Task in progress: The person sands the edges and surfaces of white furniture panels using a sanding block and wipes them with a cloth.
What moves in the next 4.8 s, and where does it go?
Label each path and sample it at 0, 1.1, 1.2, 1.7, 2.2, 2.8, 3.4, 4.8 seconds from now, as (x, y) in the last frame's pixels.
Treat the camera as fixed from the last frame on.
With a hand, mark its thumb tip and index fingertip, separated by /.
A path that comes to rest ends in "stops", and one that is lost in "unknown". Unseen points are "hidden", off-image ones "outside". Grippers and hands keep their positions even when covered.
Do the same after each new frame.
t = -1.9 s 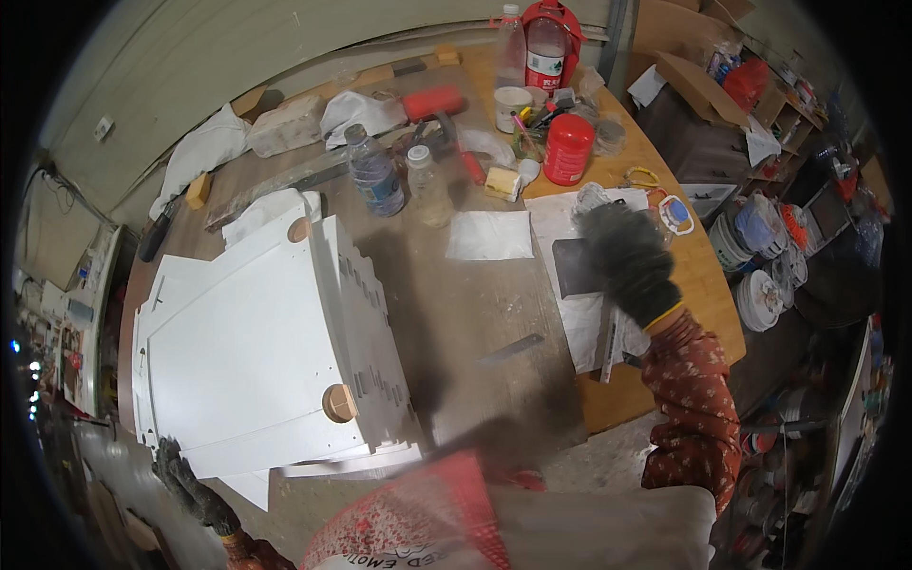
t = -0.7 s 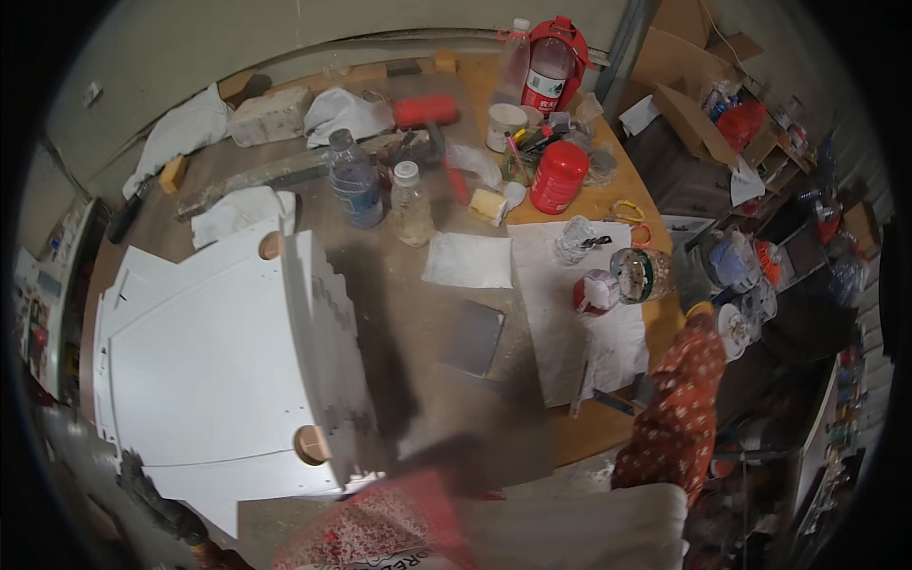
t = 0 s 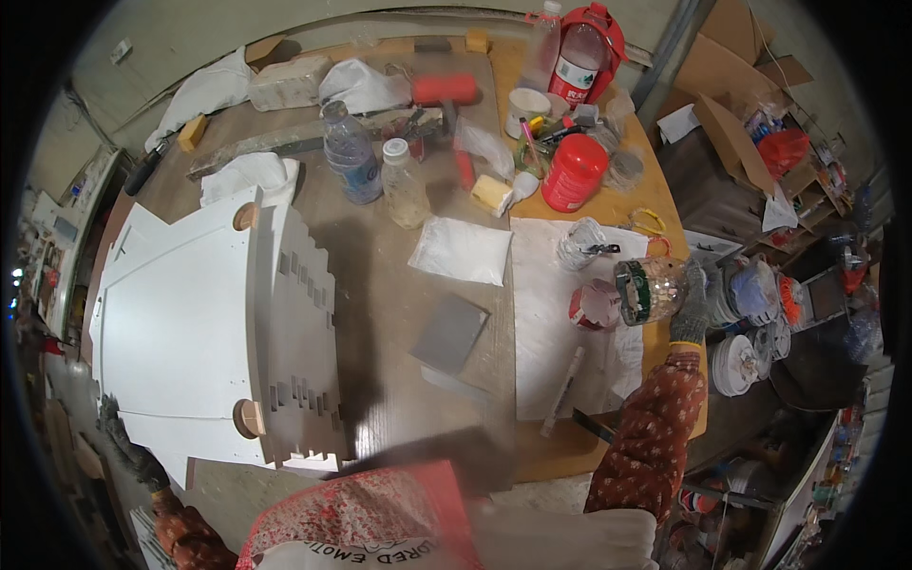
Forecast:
white cabinet door panel: (174, 328) (181, 344) (172, 348) (182, 332) (199, 328) stops
gray sanding block: (450, 333) hidden hidden hidden (439, 326) (191, 246) (206, 285) (206, 272)
large clear plastic bottle with blue cap: (653, 289) (590, 300) stops
left hand: (115, 418)/(111, 395) (129, 427)/(119, 401) (124, 426)/(113, 399) (106, 402)/(104, 377) (120, 355)/(110, 320) (228, 228)/(233, 198) (236, 223)/(245, 202) (220, 274)/(226, 199)
right hand: (690, 265)/(701, 261) (333, 362)/(322, 305) (295, 365)/(282, 306) (391, 318)/(420, 280) (452, 308)/(487, 282) (241, 274)/(236, 247) (249, 290)/(241, 259) (229, 358)/(271, 268)

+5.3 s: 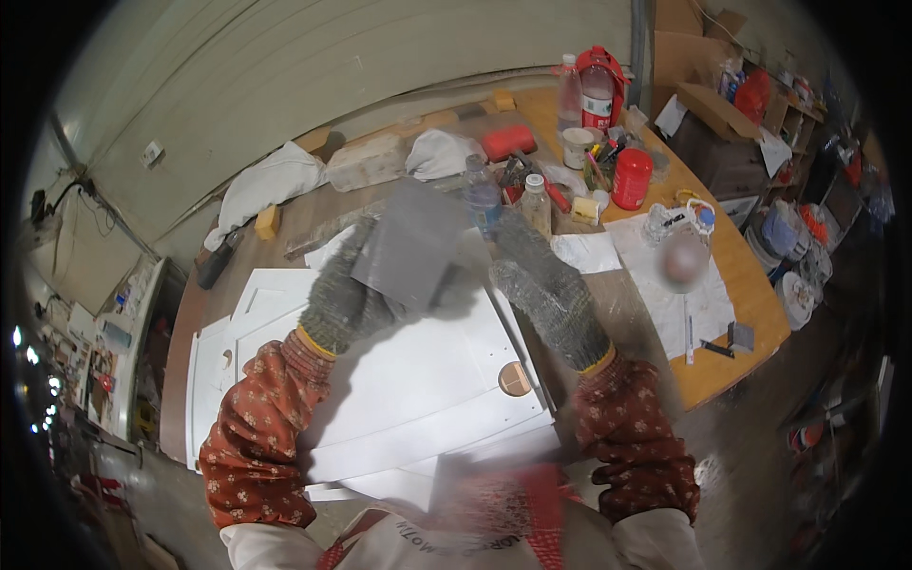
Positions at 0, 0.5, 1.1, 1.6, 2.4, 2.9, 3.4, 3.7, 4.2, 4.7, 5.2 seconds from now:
white cabinet door panel: (392, 363) (392, 363) (392, 363) (392, 363) (392, 363) (392, 363) (351, 372) (344, 380) (350, 374) (330, 380) (323, 393)
gray sanding block: (412, 242) (443, 216) (439, 259) (445, 271) (457, 251) (434, 242) (315, 272) (354, 260) (347, 239) (326, 257) (210, 404)
left hand: (355, 223)/(415, 231) (395, 243)/(377, 224) (402, 256)/(390, 241) (411, 250)/(401, 239) (425, 244)/(413, 244) (389, 256)/(374, 235) (260, 387)/(222, 346) (249, 397)/(228, 361) (251, 391)/(233, 358) (259, 400)/(231, 366) (346, 473)/(322, 438)
right hand: (481, 288)/(495, 232) (442, 260)/(427, 195) (461, 284)/(450, 236) (452, 286)/(453, 255) (462, 277)/(466, 235) (452, 260)/(444, 215) (346, 289)/(324, 283) (381, 278)/(348, 275) (374, 274)/(344, 262) (349, 267)/(326, 250) (236, 399)/(203, 394)

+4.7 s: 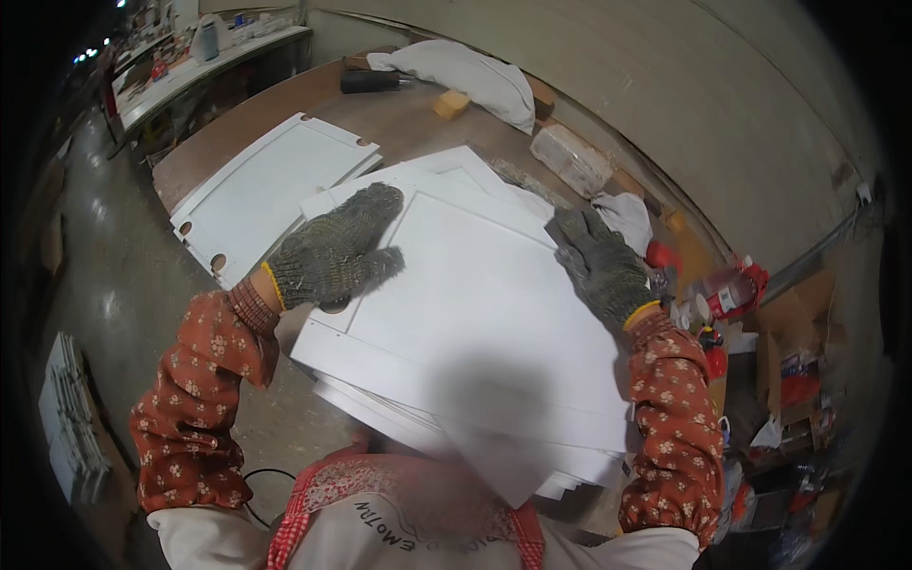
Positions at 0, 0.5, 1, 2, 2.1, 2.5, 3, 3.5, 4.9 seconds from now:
white cabinet door panel: (470, 313) (452, 318) (438, 306) (474, 291) (478, 291) (496, 308) (475, 329) (478, 324) (446, 318)
gray sanding block: (567, 228) (324, 207) (373, 186) (406, 161) (396, 162) (352, 179) (343, 221) (377, 196) (577, 321)
left hand: (383, 260)/(389, 200) (432, 415)/(450, 370) (458, 428)/(463, 370) (495, 394)/(480, 371) (499, 401)/(485, 377) (508, 429)/(504, 395) (499, 437)/(499, 387) (493, 411)/(495, 371) (392, 508)/(403, 482)
right hand: (575, 256)/(573, 224) (362, 235)/(332, 192) (378, 207)/(358, 180) (419, 174)/(403, 143) (411, 179)/(391, 147) (363, 228)/(346, 194) (351, 255)/(349, 217) (381, 224)/(379, 189) (568, 355)/(594, 301)

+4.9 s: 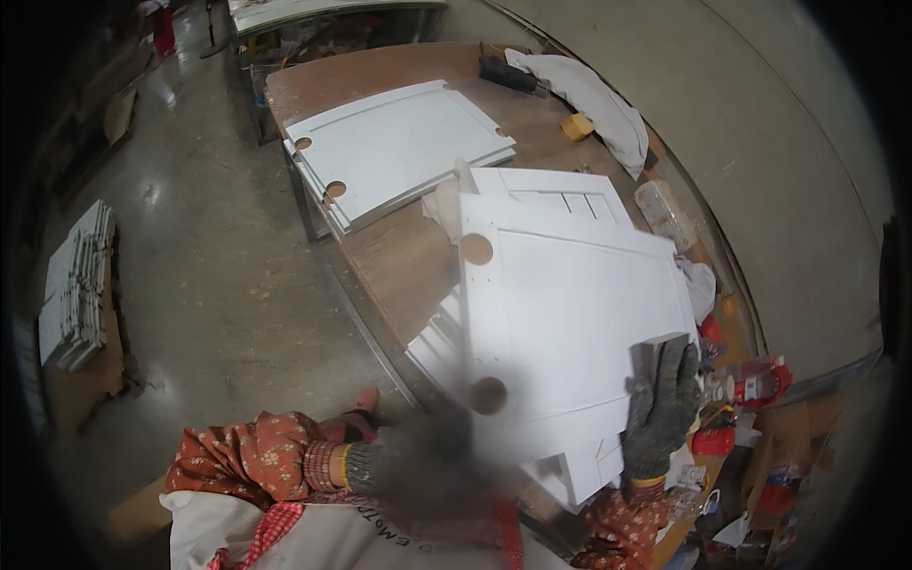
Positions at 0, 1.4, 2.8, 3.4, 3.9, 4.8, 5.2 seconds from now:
white cabinet door panel: (570, 321) (605, 351) (621, 376) (625, 374) (624, 364) (623, 362) (613, 340)
gray sanding block: (658, 356) (588, 473) (545, 430) (633, 514) (639, 490) (664, 425) (644, 440)
left hand: (466, 474)/(484, 452) (458, 360)/(484, 347) (498, 363)/(493, 374) (525, 422)/(523, 424) (519, 407)/(518, 413) (499, 465)/(524, 456) (497, 417)/(497, 431)
right hand: (643, 380)/(675, 344) (545, 460)/(599, 452) (534, 481)/(573, 476) (613, 509)/(638, 511) (609, 493)/(633, 486) (644, 432)/(664, 423) (627, 442)/(635, 436)

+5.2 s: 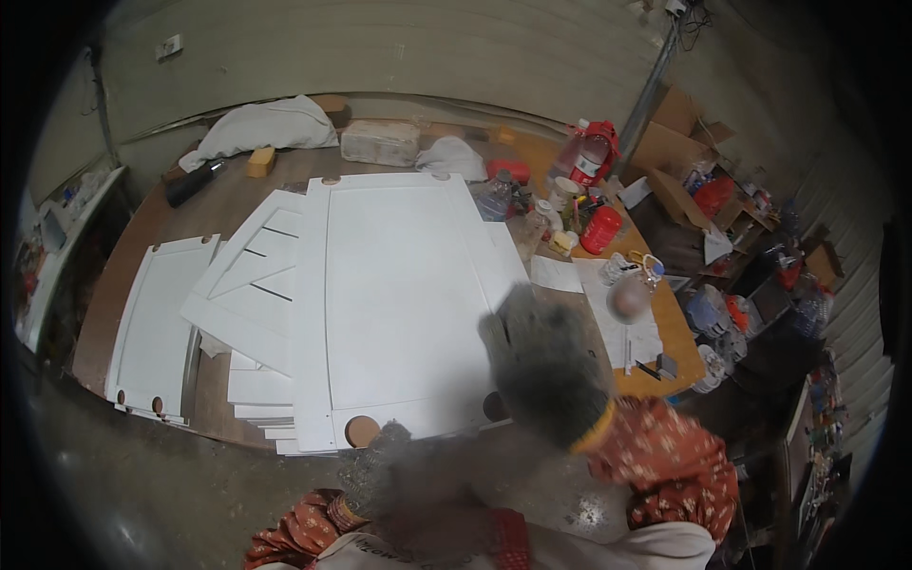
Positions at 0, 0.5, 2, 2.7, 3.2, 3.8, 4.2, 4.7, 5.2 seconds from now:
white cabinet door panel: (399, 285) (401, 287) (376, 329) (420, 300) (417, 294) (380, 299) (390, 301) (401, 305) (424, 298)
gray sanding block: (506, 325) (481, 269) (485, 294) (529, 356) (525, 247) (527, 267) (534, 254) (564, 348) (467, 364)
left hand: (386, 430)/(401, 437) (336, 438)/(330, 410) (268, 470)/(259, 445) (380, 417)/(371, 352) (452, 411)/(428, 354) (470, 410)/(439, 352) (470, 407)/(441, 352) (457, 409)/(432, 355) (450, 401)/(424, 342)
right hand: (493, 343)/(494, 331) (479, 297)/(469, 275) (483, 337)/(476, 312) (532, 405)/(523, 365) (525, 274)/(526, 250) (528, 287)/(529, 261) (530, 272)/(532, 248) (555, 383)/(558, 353) (465, 398)/(461, 363)

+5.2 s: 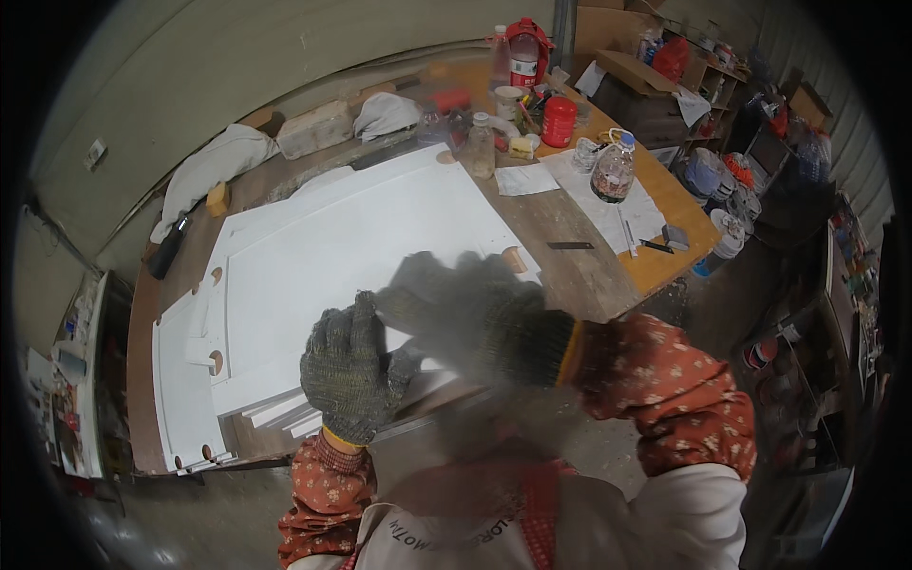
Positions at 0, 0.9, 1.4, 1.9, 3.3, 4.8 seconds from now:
white cabinet door panel: (349, 256) (360, 248) (353, 267) (350, 256) (353, 269) (276, 272)
gray sanding block: (406, 299) (484, 193) (463, 211) (457, 355) (445, 267) (390, 345)
left hand: (416, 343)/(363, 296) (401, 337)/(403, 319) (391, 336)/(394, 319) (387, 349)/(391, 339) (420, 421)/(386, 364) (286, 448)/(271, 425)
right hand: (420, 333)/(399, 300) (494, 222)/(479, 201) (466, 247)/(458, 219) (460, 395)/(447, 358) (466, 321)/(439, 287) (424, 403)/(372, 364)

